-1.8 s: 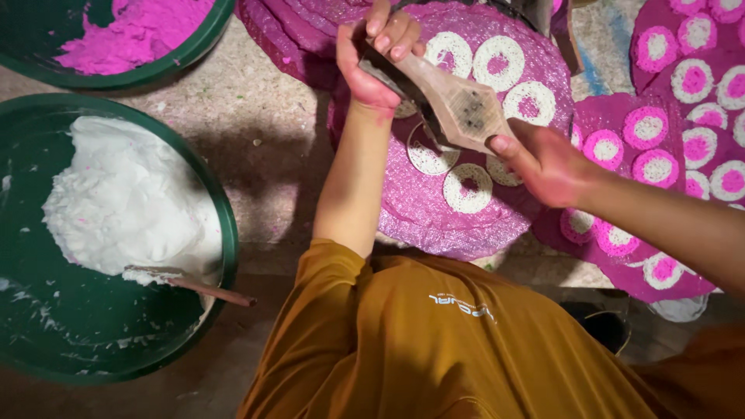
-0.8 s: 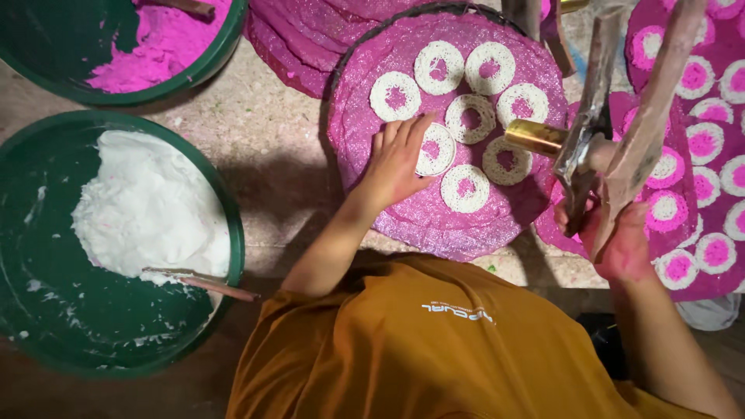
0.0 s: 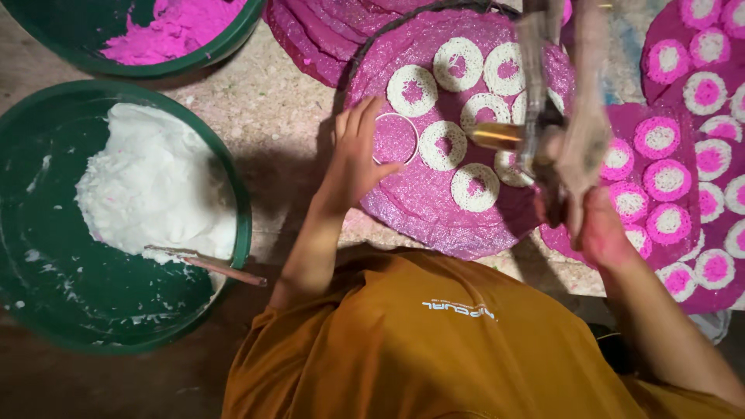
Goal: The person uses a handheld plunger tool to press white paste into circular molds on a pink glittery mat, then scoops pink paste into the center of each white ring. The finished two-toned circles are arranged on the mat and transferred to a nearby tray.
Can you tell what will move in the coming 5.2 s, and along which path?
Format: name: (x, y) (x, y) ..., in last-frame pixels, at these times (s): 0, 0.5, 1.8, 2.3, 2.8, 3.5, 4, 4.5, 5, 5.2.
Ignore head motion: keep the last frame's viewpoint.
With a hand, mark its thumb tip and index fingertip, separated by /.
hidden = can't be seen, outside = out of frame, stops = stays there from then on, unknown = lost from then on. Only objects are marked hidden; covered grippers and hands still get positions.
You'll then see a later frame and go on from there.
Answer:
wooden press with brass nozzle for white paste: (556, 142) (415, 115) (478, 104) (599, 137) (627, 157) (415, 363) outside (9, 364) outside outside
thin ring mold: (392, 140) (388, 142) (388, 142) (403, 158) (426, 189) (423, 179) stops
wooden-handled spatula for white paste: (209, 264) (209, 264) (209, 264) (209, 264) (209, 264) (209, 264) (209, 264) (209, 264) (100, 294) (113, 294)
left hand: (402, 166)/(382, 94) (283, 54)/(319, 67) (370, 86)/(367, 54) (415, 193)/(389, 125) (435, 223)/(426, 156) (421, 322)/(407, 324) outside/(254, 373) (65, 373)/(60, 354) (18, 374)/outside (12, 380)/outside
right hand: (606, 182)/(553, 171) (461, 123)/(479, 154) (530, 114)/(534, 135) (656, 171)/(589, 163) (673, 210)/(606, 194) (482, 382)/(466, 309) outside (67, 296)/outside (112, 303)/(119, 300) (139, 307)/(143, 304)

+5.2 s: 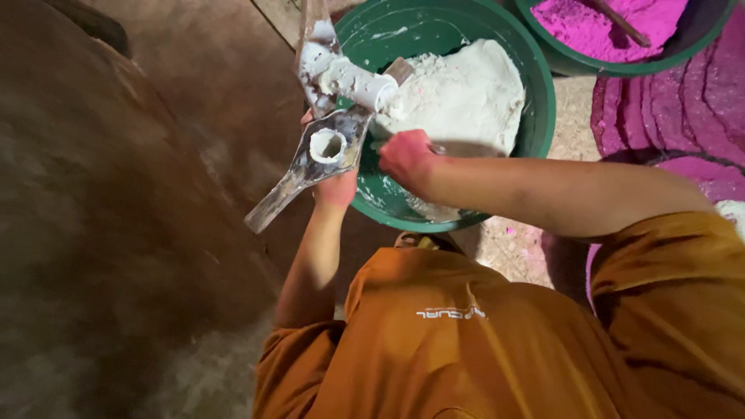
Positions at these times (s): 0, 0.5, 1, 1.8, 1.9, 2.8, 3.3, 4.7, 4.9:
wooden press with brass nozzle for white paste: (335, 122) (350, 110) (455, 162) (473, 150) (460, 156) (420, 94) (589, 119) outside outside
wooden-handled spatula for white paste: (382, 142) (469, 193) (520, 155) (553, 174) (554, 181) (473, 156) (525, 150) stops
left hand: (357, 138)/(328, 112) (369, 123)/(346, 98) (478, 179)/(475, 137) (490, 173)/(498, 127) (475, 170)/(487, 131) (453, 107)/(407, 52) (532, 171)/(597, 163) outside (744, 244)/outside
right hand: (407, 170)/(409, 171) (503, 211)/(481, 201) (593, 179)/(586, 175) (552, 192)/(543, 172) (546, 204)/(536, 187) (506, 191)/(501, 159) (711, 168)/(737, 79) outside/(710, 405) outside/(701, 392)

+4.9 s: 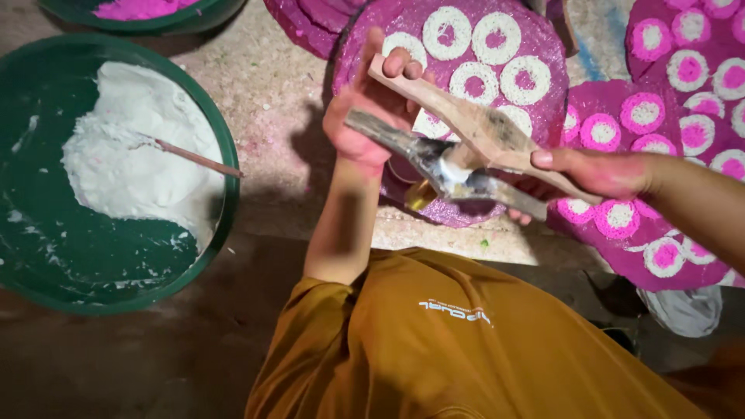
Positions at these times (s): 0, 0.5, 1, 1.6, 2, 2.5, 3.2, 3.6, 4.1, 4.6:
wooden press with brass nozzle for white paste: (466, 154) (429, 134) (437, 118) (460, 125) (576, 127) outside outside stops
wooden press with brass nozzle for pink paste: (559, 17) (559, 17) (559, 17) (559, 17) (559, 17) (559, 17) outside outside (481, 138) (450, 142)
thin ring mold: (407, 165) (407, 165) (407, 165) (407, 165) (422, 159) (348, 172) (332, 165) (327, 171) (320, 179) (320, 179)
left hand: (346, 95)/(380, 37) (311, 85)/(329, 76) (335, 46)/(347, 54) (359, 73)/(394, 55) (420, 192)/(425, 116) (363, 204)/(326, 132) (350, 178)/(317, 135) (379, 123)/(352, 69) (316, 28)/(378, 41) (335, 60)/(367, 82)
right hand: (534, 149)/(502, 187) (484, 140)/(486, 188) (478, 136)/(486, 151) (518, 138)/(517, 152) (637, 181)/(571, 169) (493, 16)/outside outside outside (512, 132)/(491, 174) (483, 145)/(476, 163)

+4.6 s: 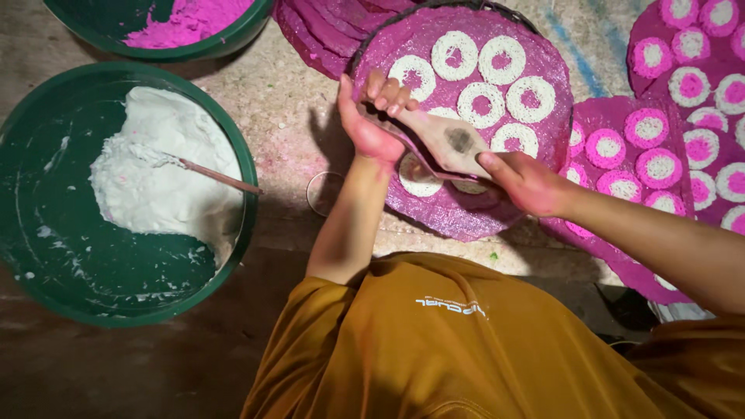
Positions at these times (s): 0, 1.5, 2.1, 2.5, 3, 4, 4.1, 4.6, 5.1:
wooden press with brass nozzle for pink paste: (448, 145) (433, 13) (433, 33) (470, 81) (486, 104) outside outside outside outside
left hand: (342, 79)/(372, 98) outside outside (385, 19)/(396, 39) (389, 20)/(414, 34) (366, 400)/(407, 376) outside (123, 331)/(153, 312) (25, 40)/(42, 25)
right hand: (485, 154)/(479, 173) (479, 44)/(483, 77) (473, 62)/(470, 101) (503, 103)/(508, 117) (513, 111)/(514, 128) (446, 379)/(447, 287) (419, 392)/(399, 298) (238, 326)/(270, 281) outside

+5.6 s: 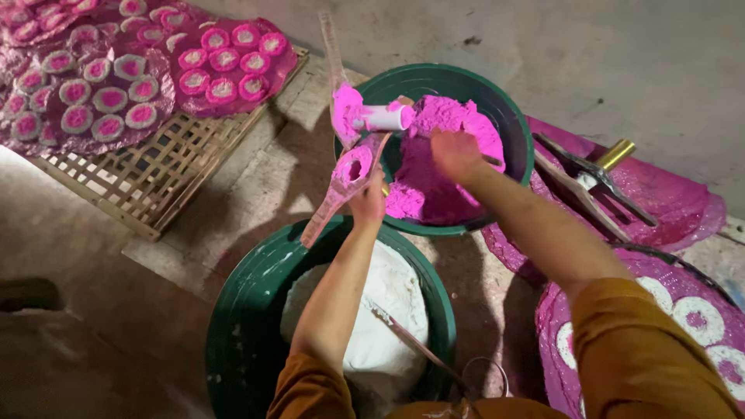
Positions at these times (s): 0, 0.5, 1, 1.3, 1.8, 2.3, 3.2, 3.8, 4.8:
wooden press with brass nozzle for pink paste: (359, 149) (358, 153) (361, 143) (325, 145) (432, 266) (477, 315) (504, 329) (478, 293) outside
wooden-handled spatula for pink paste: (471, 154) (439, 131) (420, 171) (467, 191) (522, 281) (646, 395) (610, 404) (537, 360) (712, 373)
left hand: (377, 166)/(374, 164) (379, 168)/(365, 152) (379, 160)/(379, 157) (344, 156)/(326, 142) (456, 295)/(447, 271) (484, 330)/(486, 297) (523, 334)/(498, 287) (492, 282)/(458, 235) outside
right hand: (443, 149)/(441, 142) (445, 141)/(441, 137) (421, 175)/(425, 178) (509, 192)/(497, 202) (514, 303)/(504, 286) (563, 398)/(544, 367) outside/(611, 384) (551, 386)/(539, 343) outside

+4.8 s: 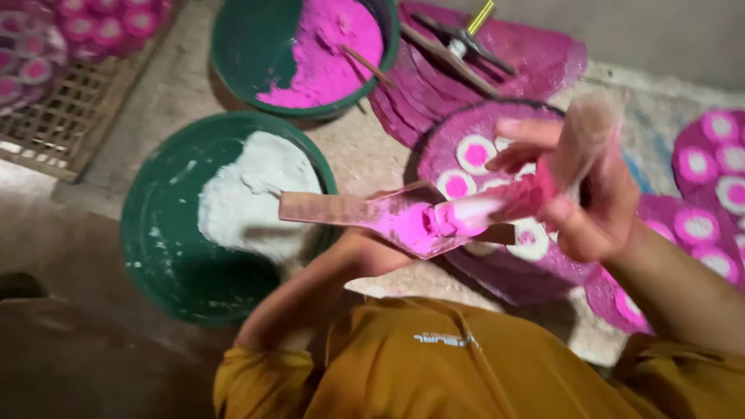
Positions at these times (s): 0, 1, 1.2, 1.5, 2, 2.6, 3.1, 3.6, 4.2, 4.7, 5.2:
wooden press with brass nozzle for pink paste: (454, 219) (613, 219) (659, 198) (615, 189) (520, 194) (507, 180) (545, 209) (537, 204) (593, 212) (588, 203) (566, 185)
left hand: (443, 246)/(433, 219) (442, 245)/(417, 216) (419, 216)/(413, 194) (420, 147)/(422, 135) (432, 114)/(476, 121) (428, 122)/(454, 131) (480, 139)/(497, 147) (465, 136)/(489, 151) (531, 141)/(543, 153) (541, 125)/(555, 138) (510, 112)/(524, 126)
right hand: (548, 196)/(546, 126) (580, 293)/(571, 256) (642, 282)/(623, 235) (623, 262)/(585, 235) (569, 203)/(539, 243) (535, 202)/(540, 240) (589, 226)/(573, 264) (566, 224)/(556, 250) (625, 236)/(619, 263) (630, 226)/(602, 254) (599, 199)/(589, 222)

